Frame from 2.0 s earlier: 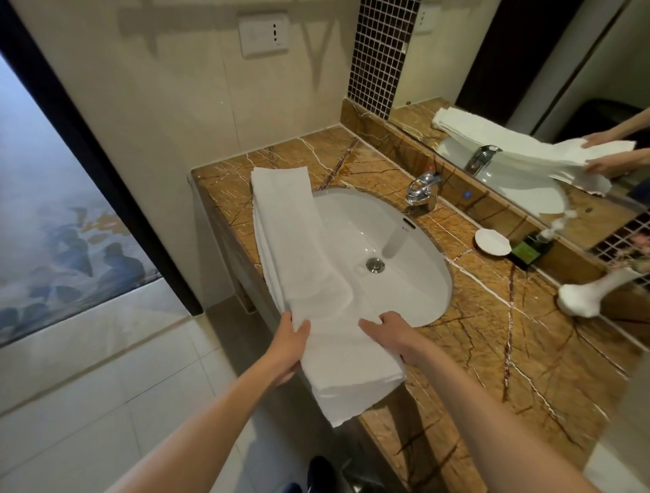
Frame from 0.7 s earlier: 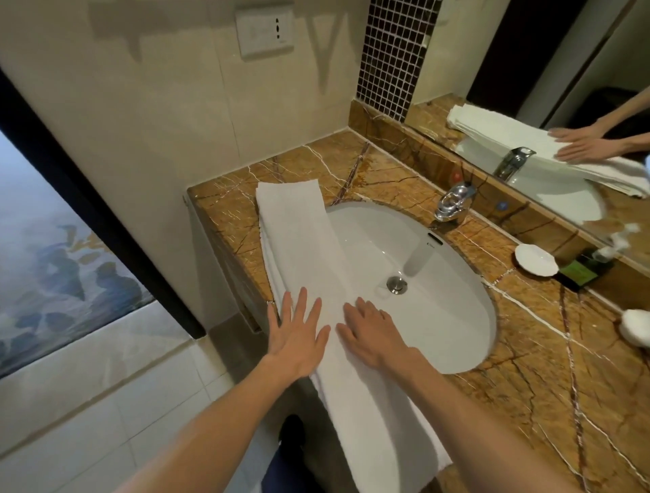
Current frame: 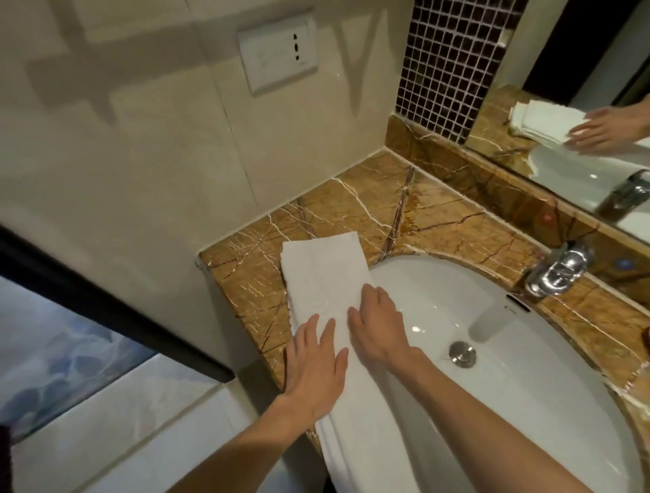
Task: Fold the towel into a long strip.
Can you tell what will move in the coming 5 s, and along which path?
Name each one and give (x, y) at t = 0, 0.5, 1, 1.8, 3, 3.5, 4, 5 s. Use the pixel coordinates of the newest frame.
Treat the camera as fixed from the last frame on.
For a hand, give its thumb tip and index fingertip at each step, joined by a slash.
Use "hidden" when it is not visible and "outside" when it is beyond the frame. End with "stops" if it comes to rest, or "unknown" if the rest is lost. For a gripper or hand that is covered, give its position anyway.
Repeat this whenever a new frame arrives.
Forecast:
white towel: (357, 407) (344, 360) (336, 341) (334, 337) (366, 384) (392, 447) (398, 454) (417, 487)
left hand: (342, 345)/(329, 313) (301, 263)/(298, 264) (297, 243)/(292, 237) (303, 247)/(280, 228) (352, 342)/(346, 303) (369, 431)/(340, 387) (392, 483)/(378, 465) outside
right hand: (353, 306)/(361, 294) (347, 260)/(356, 260) (345, 252)/(355, 254) (353, 254)/(366, 247) (411, 372)/(416, 363) (423, 424)/(428, 429) (447, 467)/(466, 480) outside

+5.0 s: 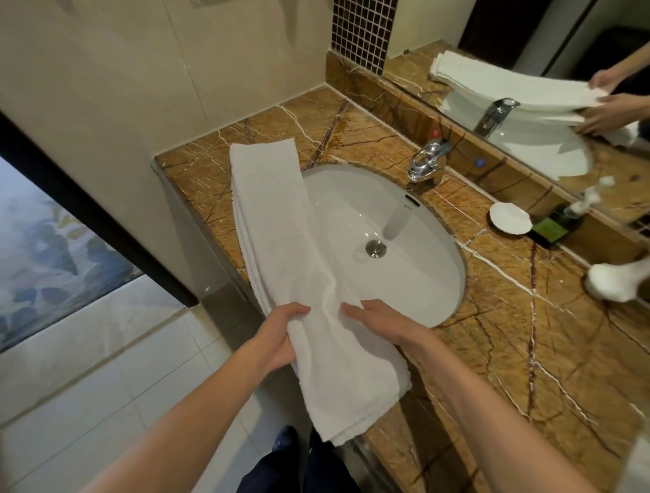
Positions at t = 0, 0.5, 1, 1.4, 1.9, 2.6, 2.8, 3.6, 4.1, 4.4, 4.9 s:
white towel: (305, 280) (293, 283) (295, 284) (296, 283) (300, 290) (300, 289) (300, 291) (301, 291) (306, 277) (299, 264) (302, 251)
left hand: (316, 314)/(323, 304) (290, 331)/(289, 338) (291, 328)/(293, 334) (292, 328)/(293, 335) (297, 336)/(296, 331) (314, 384)/(310, 390) (314, 400)/(313, 397) (310, 393)/(304, 393) (277, 261)/(271, 265) (275, 238)/(269, 237) (288, 214)/(287, 208)
right hand: (340, 302)/(340, 316) (349, 325)/(361, 331) (343, 327)/(350, 331) (340, 321)/(351, 323) (346, 317)/(367, 334) (368, 366)/(371, 352) (375, 366)/(370, 359) (378, 355)/(387, 351) (331, 262)/(341, 255) (317, 239)/(323, 242) (322, 234)/(325, 238)

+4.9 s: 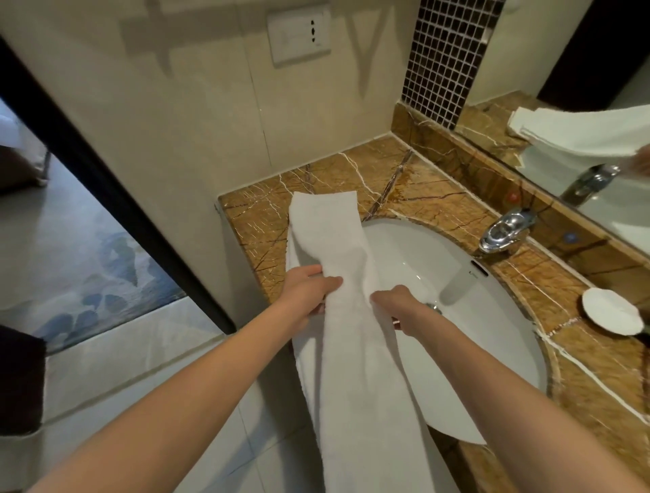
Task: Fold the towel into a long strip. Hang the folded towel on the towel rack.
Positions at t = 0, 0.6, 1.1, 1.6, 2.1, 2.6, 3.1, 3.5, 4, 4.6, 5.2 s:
white towel: (350, 320) (374, 285) (277, 92) outside outside outside outside outside (234, 6) outside outside
left hand: (341, 281)/(340, 275) (327, 201)/(326, 199) outside unknown
right hand: (374, 301)/(377, 303) (414, 195)/(400, 203) outside unknown

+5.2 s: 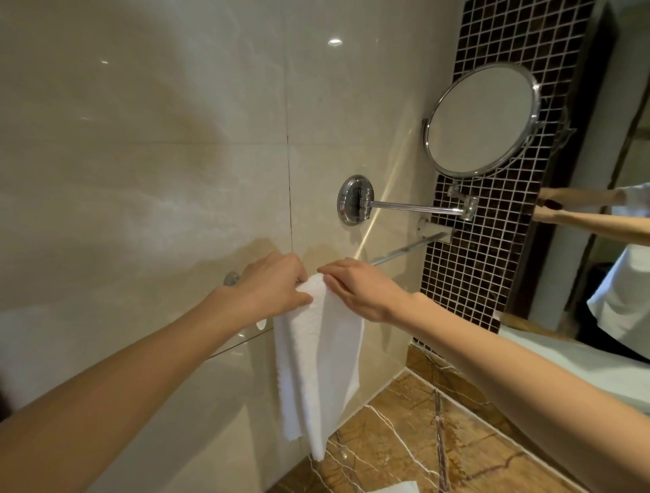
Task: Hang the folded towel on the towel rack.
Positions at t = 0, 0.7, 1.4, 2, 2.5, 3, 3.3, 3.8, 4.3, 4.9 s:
left hand: (307, 294)/(286, 287) (305, 283)/(302, 277) (309, 449)/(288, 421) (316, 437)/(312, 439) (310, 456)/(311, 464) (312, 453)/(299, 460) (312, 450)/(309, 461) (307, 445)/(307, 454) (327, 442)/(317, 441) (316, 444)/(316, 446)
right hand: (325, 276)/(325, 277) (318, 273)/(313, 262) (299, 281)/(294, 274) (299, 275)/(301, 285) (305, 276)/(299, 276) (306, 275)/(300, 275) (306, 276)/(300, 277) (316, 273)/(312, 275) stops

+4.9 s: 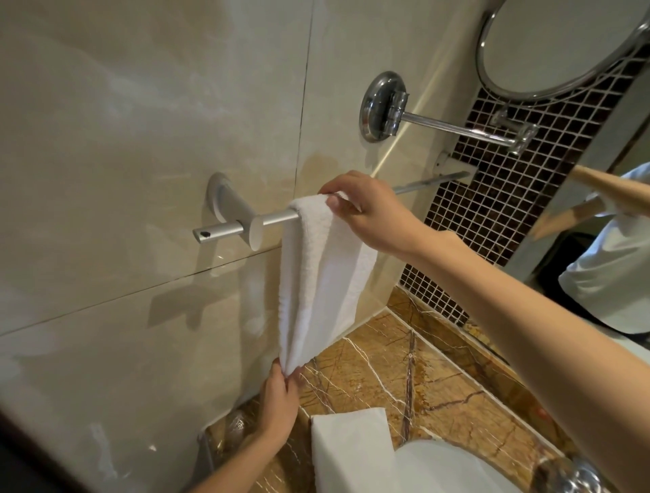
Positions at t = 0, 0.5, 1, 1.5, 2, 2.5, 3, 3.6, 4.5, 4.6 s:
white towel: (321, 282) (330, 280) (353, 268) (381, 254) (407, 241) (420, 238) (417, 242) (424, 239) stops
left hand: (296, 371)/(295, 374) (304, 370)/(290, 381) (325, 346)/(312, 357) (354, 328)/(346, 334) (379, 307)/(373, 308) (390, 302)/(383, 304) (387, 296)/(373, 289) (375, 351)/(368, 346) outside outside
right hand: (329, 193)/(320, 191) (337, 192)/(332, 193) (370, 187)/(364, 186) (405, 181)/(397, 180) (434, 176)/(424, 175) (442, 174)/(435, 174) (439, 193)/(436, 175) (429, 354)/(426, 326) outside outside

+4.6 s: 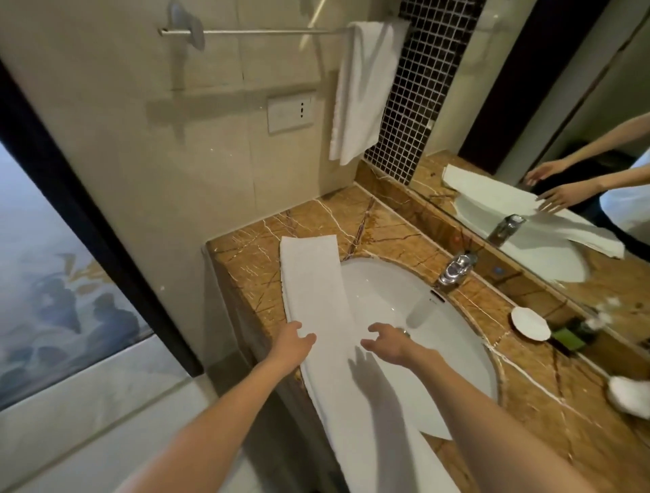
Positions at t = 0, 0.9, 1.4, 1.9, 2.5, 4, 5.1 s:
white towel: (338, 361) (348, 357) (346, 325) (253, 229) outside (261, 74) (259, 81)
left hand: (313, 332)/(298, 321) (326, 328)/(330, 331) (316, 257)/(334, 252) (241, 120)/(264, 126) outside (228, 11)/(239, 17) (256, 25)/(255, 21)
right hand: (361, 341)/(369, 329) (363, 339)/(368, 341) (366, 261)/(346, 274) (301, 155)/(301, 160) outside (302, 14)/(290, 13) (255, 16)/(253, 17)

